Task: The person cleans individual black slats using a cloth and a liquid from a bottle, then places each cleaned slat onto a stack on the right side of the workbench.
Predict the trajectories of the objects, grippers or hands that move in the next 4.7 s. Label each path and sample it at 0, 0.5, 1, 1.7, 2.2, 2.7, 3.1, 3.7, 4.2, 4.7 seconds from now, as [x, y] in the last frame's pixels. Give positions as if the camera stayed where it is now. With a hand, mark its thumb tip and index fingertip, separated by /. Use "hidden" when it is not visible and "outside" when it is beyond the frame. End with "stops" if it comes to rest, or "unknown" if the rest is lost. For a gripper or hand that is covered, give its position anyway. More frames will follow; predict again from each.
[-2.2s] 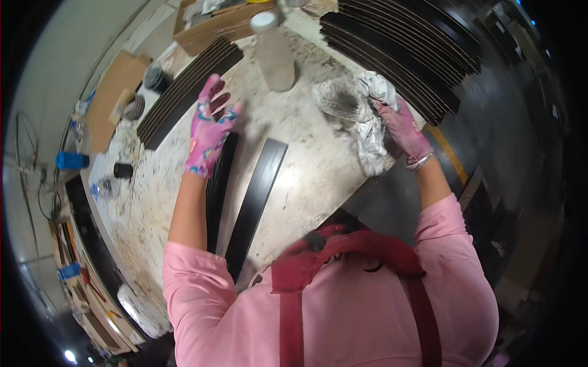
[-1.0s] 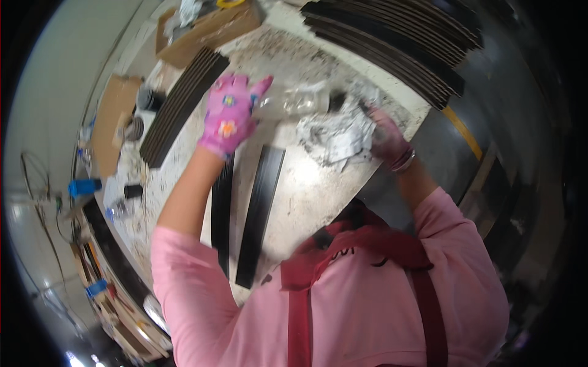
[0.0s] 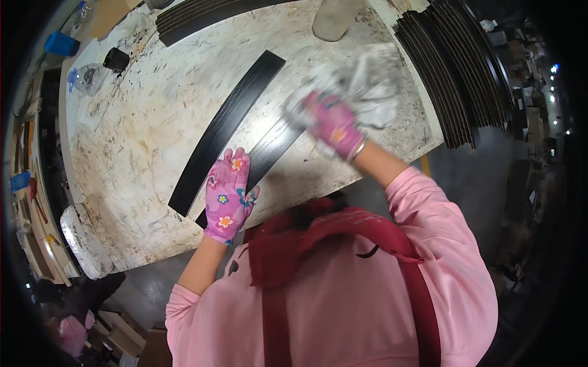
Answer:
stained white cloth: [356, 89] [377, 97] [354, 110] [374, 94] [358, 87] [322, 129] [373, 97] [356, 112] [310, 149] [336, 120]
curved black slat: [262, 156] [264, 155] [265, 154] [264, 155] [263, 159] [258, 164] [274, 150] [262, 165] [256, 176] [287, 128]
left hand: [254, 186]/[247, 152] [252, 186]/[247, 155] [252, 187]/[248, 155] [226, 202]/[207, 175] [227, 214]/[208, 195] [221, 207]/[216, 192] [219, 210]/[216, 193] [208, 221]/[206, 202] [229, 212]/[211, 190] [246, 211]/[212, 181]
right hand: [313, 122]/[308, 99] [339, 102]/[337, 81] [330, 115]/[325, 93] [369, 72]/[370, 54] [350, 65]/[352, 46] [312, 143]/[303, 124] [358, 82]/[363, 67] [365, 95]/[364, 83] [280, 177]/[264, 159] [306, 124]/[302, 101]

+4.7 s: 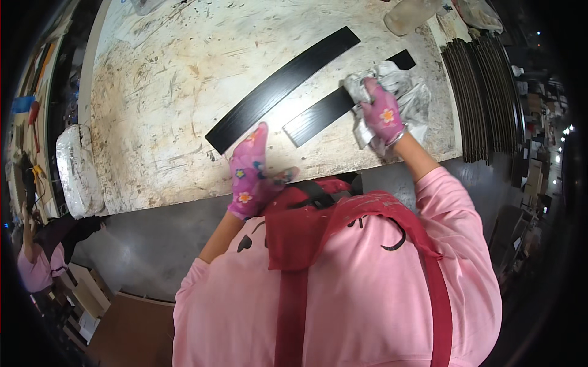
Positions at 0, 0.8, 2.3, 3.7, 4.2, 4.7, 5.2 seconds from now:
stained white cloth: [390, 106] [361, 106] [398, 112] [417, 101] [434, 108] [427, 111] [427, 110]
curved black slat: [342, 100] [344, 91] [326, 119] [325, 113] [337, 109] [339, 109] [344, 109]
left hand: [292, 165]/[268, 123] [290, 137]/[278, 113] [284, 129]/[271, 130] [279, 158]/[271, 124] [288, 152]/[282, 116] [375, 84]/[372, 83] [382, 82]/[379, 82]
right hand: [363, 101]/[365, 80] [308, 108]/[306, 94] [367, 94]/[372, 75] [381, 79]/[378, 76] [423, 86]/[426, 75] [402, 92]/[406, 77] [401, 94]/[408, 82]

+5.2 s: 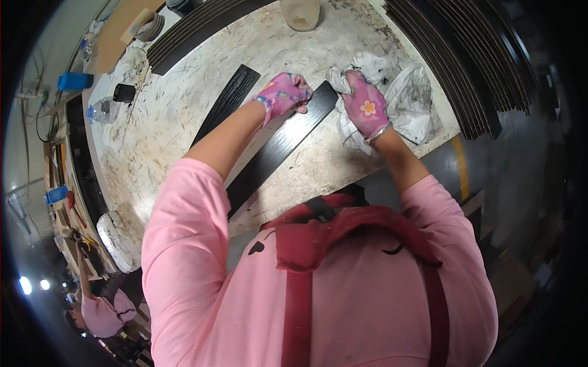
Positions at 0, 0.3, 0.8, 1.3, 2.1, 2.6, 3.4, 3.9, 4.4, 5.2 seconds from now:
stained white cloth: [384, 99] [387, 98] [387, 99] [401, 90] [395, 103] [393, 106] [389, 107] [286, 100] [308, 67] [346, 70]
curved black slat: [280, 145] [283, 134] [278, 139] [264, 124] [454, 56] [462, 56] [459, 48] stops
curved black slat: [217, 119] [217, 119] [217, 119] [217, 119] [217, 119] [217, 119] [217, 119] [237, 134] [254, 140] [244, 137]
left hand: [312, 96]/[308, 97] [327, 80]/[321, 82] [286, 89]/[280, 79] [249, 165]/[230, 140] [437, 51]/[463, 41] [449, 64]/[479, 40] [182, 202]/[155, 190] [208, 203]/[189, 192] [220, 205]/[200, 190] [216, 203]/[196, 188]
right hand: [343, 95]/[347, 77] [344, 93]/[349, 75] [360, 77]/[365, 60] [362, 77]/[365, 61] [350, 110]/[356, 90] [344, 114]/[352, 94] [389, 82]/[389, 74] [273, 85]/[265, 59] [290, 66]/[285, 48] [311, 73]/[310, 57]

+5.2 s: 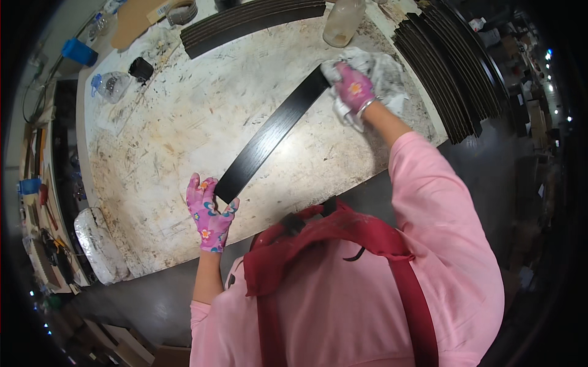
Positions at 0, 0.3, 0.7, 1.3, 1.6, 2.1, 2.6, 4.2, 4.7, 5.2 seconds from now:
clear plastic bottle with white cap: [344, 21] [344, 21] [344, 21] [364, 54] [367, 44] [357, 13] [327, 20] stops
stained white cloth: [366, 84] [388, 101] [384, 93] [393, 104] [394, 107] [400, 104] [377, 85] [360, 89] [387, 86] [354, 87]
curved black slat: [271, 133] [278, 123] [278, 123] [278, 123] [278, 123] [278, 123] [287, 118] [284, 137] [282, 132] [274, 145]
left hand: [233, 200]/[215, 181] [207, 186]/[204, 171] [328, 36]/[301, 3] [336, 54]/[370, 39] [338, 40]/[377, 34] [351, 37]/[342, 5] [290, 110]/[269, 77] [287, 146]/[281, 117] [273, 143]/[254, 109] [239, 193]/[224, 168]
right hand: [336, 84]/[335, 70] [373, 91]/[376, 82] [404, 86]/[394, 84] [402, 99]/[391, 92] [395, 113]/[395, 97] [424, 106]/[418, 92] [362, 80]/[359, 73] [331, 85]/[329, 75] [367, 63]/[368, 56] [324, 83]/[322, 69]

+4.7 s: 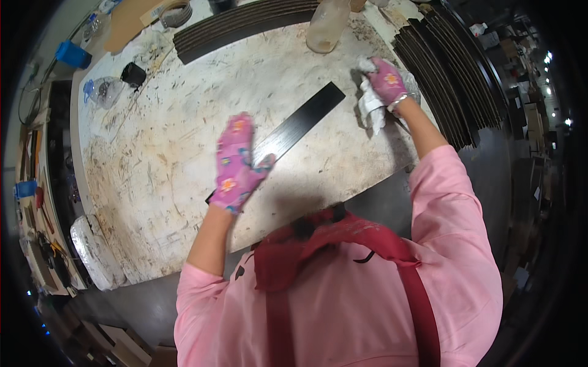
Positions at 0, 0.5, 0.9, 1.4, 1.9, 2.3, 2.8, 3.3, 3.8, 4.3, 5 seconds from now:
stained white cloth: [384, 95] [350, 96] [374, 93] [356, 104] [333, 121] [301, 139] [367, 106] [313, 105] [265, 156] [374, 113] [370, 102]
curved black slat: [276, 142] [264, 155] [274, 148] [264, 154] [258, 163] [254, 172] [256, 160] [242, 174] [250, 169] [251, 167] [255, 160]
left hand: [267, 155]/[247, 121] [233, 204]/[218, 180] [232, 203]/[219, 180] [234, 202]/[219, 180] [237, 205]/[218, 178] [241, 201]/[221, 176] [220, 191]/[236, 186] [216, 197]/[243, 195] [224, 221]/[232, 204] [195, 225]/[200, 219] [257, 177]/[239, 153]
right hand: [365, 70]/[365, 63] [319, 91]/[318, 76] [349, 77]/[347, 67] [334, 97]/[330, 82] [312, 117]/[306, 94] [262, 158]/[254, 142] [354, 85]/[355, 65] [285, 105]/[279, 87] [248, 180]/[234, 166] [347, 93]/[353, 79] [336, 89]/[338, 80]

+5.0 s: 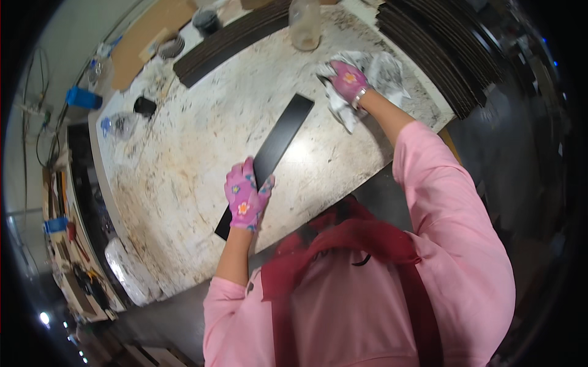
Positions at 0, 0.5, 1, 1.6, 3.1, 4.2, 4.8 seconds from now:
clear plastic bottle with white cap: [305, 21] [305, 21] [305, 21] [305, 21] [280, 110] [290, 99] [272, 115]
stained white cloth: [363, 84] [397, 126] [390, 113] [391, 114] [364, 118] [360, 132] [343, 140]
curved black slat: [265, 163] [434, 75] [432, 42] [437, 46] stops
left hand: [270, 179]/[249, 160] [392, 86]/[404, 44] [416, 38]/[434, 31] [388, 63]/[403, 43] [291, 134]/[265, 97] [276, 98]/[317, 75] [259, 129]/[275, 90]
right hand: [327, 80]/[327, 71] [352, 120]/[353, 102] [352, 130]/[350, 109] [359, 133]/[359, 110] [358, 115]/[357, 93] [369, 130]/[362, 122] [361, 125]/[350, 127]

